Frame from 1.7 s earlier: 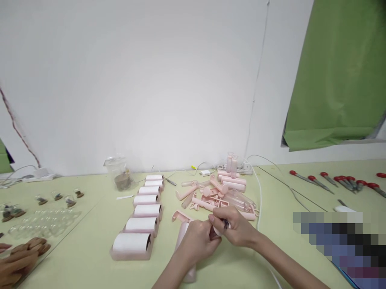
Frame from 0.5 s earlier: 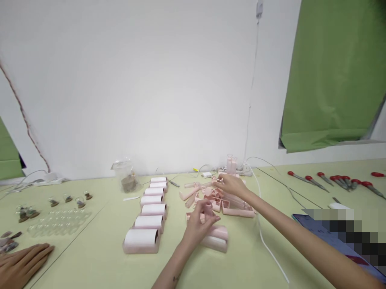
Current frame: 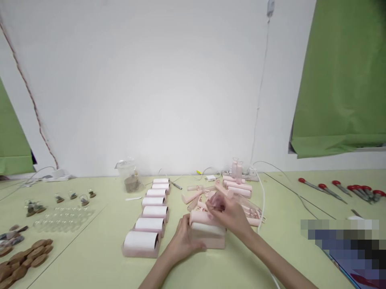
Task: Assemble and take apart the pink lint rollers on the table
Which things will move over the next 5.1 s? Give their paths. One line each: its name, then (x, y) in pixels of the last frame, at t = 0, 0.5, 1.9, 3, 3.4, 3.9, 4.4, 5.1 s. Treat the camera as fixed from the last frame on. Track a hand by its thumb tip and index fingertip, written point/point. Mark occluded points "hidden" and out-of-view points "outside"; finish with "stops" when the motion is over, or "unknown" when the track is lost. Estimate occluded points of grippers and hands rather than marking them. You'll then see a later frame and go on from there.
clear-handled screwdriver: (217, 206) (233, 207) (220, 216) (231, 209) (219, 202) (198, 183) (205, 190) (219, 235)
white lint roll: (207, 231) (198, 217) (191, 212) (212, 215) (205, 226) (172, 210) (180, 217) (191, 228)
pink lint roller frame: (207, 218) (209, 215) (199, 208) (226, 220) (219, 230) (196, 204) stops
left hand: (204, 247)/(194, 217) (206, 209)/(212, 214) (197, 213)/(193, 203) (225, 215)/(215, 199) (219, 217)/(209, 207) (178, 197)/(169, 199) unknown
right hand: (207, 204)/(213, 205) (219, 205)/(216, 206) (217, 216)/(209, 212) (221, 209)/(217, 199) (214, 209)/(216, 213) (193, 187)/(197, 194) (204, 192)/(204, 192) (219, 235)/(209, 232)

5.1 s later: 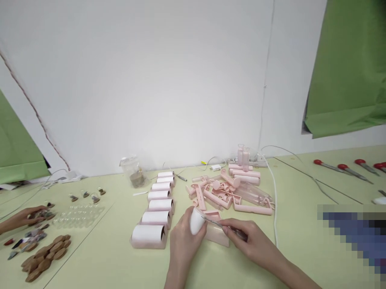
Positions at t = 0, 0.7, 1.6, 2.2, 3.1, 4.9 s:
clear-handled screwdriver: (224, 227) (226, 231) (251, 207) (227, 190) (217, 202) hidden
white lint roll: (196, 221) (195, 223) (200, 227) (202, 205) (200, 207) (109, 250)
translucent pink roller cover: (216, 234) (216, 234) (216, 234) (216, 234) (216, 234) (114, 257)
left hand: (201, 223)/(197, 209) (199, 224)/(195, 212) (205, 234)/(204, 216) (210, 213)/(205, 199) (210, 215)/(204, 197) (114, 245)/(108, 238)
right hand: (224, 228)/(215, 224) (223, 230)/(214, 226) (242, 210)/(241, 216) (224, 191)/(227, 190) (210, 203)/(210, 204) unknown

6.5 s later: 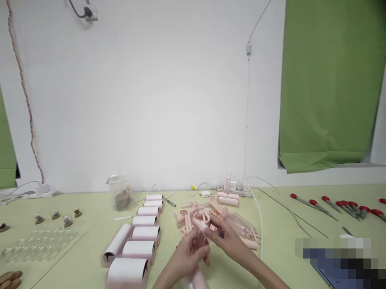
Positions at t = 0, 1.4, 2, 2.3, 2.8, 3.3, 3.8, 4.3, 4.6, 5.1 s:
clear-handled screwdriver: (215, 228) (218, 206) (214, 238) (223, 226) (223, 232) (217, 209) (212, 217) (209, 239) (205, 244) (206, 239)
white lint roll: (194, 281) (212, 283) (210, 277) (211, 254) (194, 251) (188, 250) (180, 234) (183, 240) (182, 239) (182, 231)
pink lint roller frame: (200, 275) (214, 269) (208, 260) (210, 238) (204, 248) (198, 250) (188, 224) (191, 228) (189, 226) (190, 220)
translucent pink roller cover: hidden outside (210, 286) (209, 273) (208, 270) stops
left hand: (209, 248)/(207, 241) (208, 249)/(207, 236) outside/(198, 248) (198, 279)/(192, 245) (201, 234)/(208, 243) (196, 242)/(202, 248) (187, 237)/(182, 223) (189, 240)/(185, 222) (190, 240)/(182, 228) (188, 237)/(180, 226)
right hand: (206, 231)/(200, 223) (215, 216)/(218, 211) (206, 243)/(205, 226) (213, 222)/(214, 227) (208, 230)/(209, 237) (209, 219)/(216, 220) (210, 218)/(207, 216) (204, 241)/(197, 225) (200, 247)/(192, 226) (199, 240)/(192, 225)

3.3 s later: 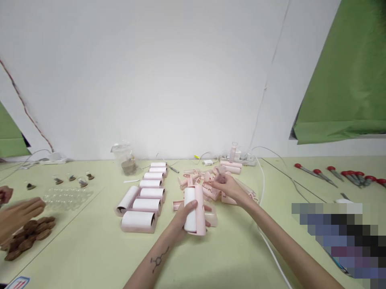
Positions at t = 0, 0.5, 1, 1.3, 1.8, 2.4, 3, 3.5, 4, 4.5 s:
clear-handled screwdriver: (220, 177) (214, 184) (210, 201) (207, 205) (208, 201) (213, 189) (218, 167) (221, 177) (213, 209) (216, 210)
white lint roll: (190, 209) (183, 197) (186, 201) (185, 201) (185, 194) (197, 217) (173, 199) (180, 195) (185, 202) (184, 202)
pink lint roller frame: (200, 209) (191, 188) (193, 192) (192, 190) (192, 185) (208, 224) (204, 176) (202, 182) stops
left hand: (198, 203)/(203, 207) (190, 199)/(185, 188) (192, 202)/(188, 187) (192, 202)/(185, 191) (190, 198)/(183, 190) (208, 211)/(204, 199) (177, 188)/(173, 188) (187, 196)/(181, 189) (190, 205)/(187, 189) (188, 205)/(186, 189)
right hand: (211, 185)/(218, 186) (213, 184)/(209, 182) (206, 202)/(200, 190) (201, 207)/(195, 191) (201, 202)/(195, 189) (206, 194)/(206, 196) (210, 167)/(215, 174) (216, 177)/(218, 177) (214, 208)/(209, 207) (214, 209)/(208, 207)

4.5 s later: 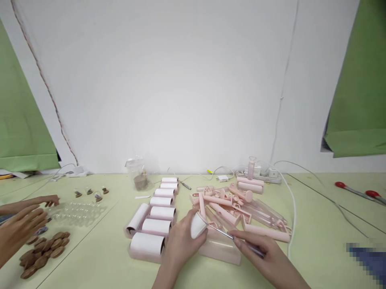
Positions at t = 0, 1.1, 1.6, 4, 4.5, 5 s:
clear-handled screwdriver: (236, 240) (255, 237) (250, 224) hidden (252, 232) (258, 235)
white lint roll: (198, 226) (230, 239) (227, 230) (144, 218) stops
pink lint roller frame: (250, 181) (250, 181) (250, 181) (226, 212) (214, 271) (216, 279)
translucent pink roller cover: (250, 188) (250, 188) (250, 188) (227, 229) (205, 287) outside
small pink spray pump: hidden hidden hidden (253, 187) (214, 221) (219, 225)
left hand: (202, 229)/(199, 210) (227, 248)/(234, 229) (234, 239)/(222, 214) (211, 239)/(213, 215) (226, 232)/(222, 234) (229, 237)/(228, 238)
right hand: (234, 239)/(226, 235) (246, 232)/(254, 235) (249, 217)/(249, 218) (242, 193)/(237, 189) (266, 205)/(244, 210) (262, 226)/(249, 222)

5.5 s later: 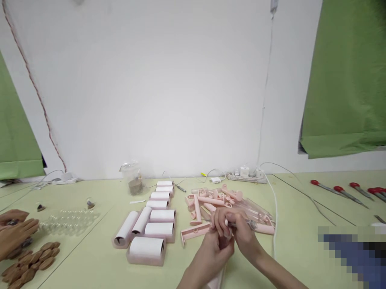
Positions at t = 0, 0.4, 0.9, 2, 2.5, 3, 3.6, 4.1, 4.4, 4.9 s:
clear-handled screwdriver: (240, 225) (223, 186) (218, 184) (245, 198) (240, 220) (215, 199) (238, 227) (227, 238) (225, 242) (225, 214)
white lint roll: (213, 281) (217, 277) (221, 271) (214, 229) (218, 243) (187, 221) (193, 218) (196, 222) (197, 227) (200, 233)
pink lint roller frame: (220, 275) (214, 272) (228, 267) (225, 232) (234, 248) (196, 218) (197, 207) (202, 209) (208, 229) (213, 240)
translucent pink roller cover: (214, 284) (218, 281) (222, 278) (230, 261) (218, 256) stops
small pink spray pump: (222, 227) (232, 184) hidden hidden hidden hidden hidden hidden hidden hidden
left hand: (231, 242)/(232, 248) (226, 231)/(221, 237) (222, 249)/(216, 223) (201, 215)/(223, 229) (232, 256)/(223, 233) (193, 214)/(182, 203) (201, 221)/(195, 216) (205, 226)/(201, 216) (206, 223)/(198, 215) (216, 233)/(206, 212)
right hand: (224, 214)/(231, 235) (231, 172)/(222, 181) (209, 170)/(218, 182) (254, 213)/(258, 208) (256, 208)/(265, 224) (206, 208)/(210, 206) (229, 220)/(223, 225) (220, 237)/(211, 240) (220, 241)/(218, 245) (210, 217)/(214, 213)

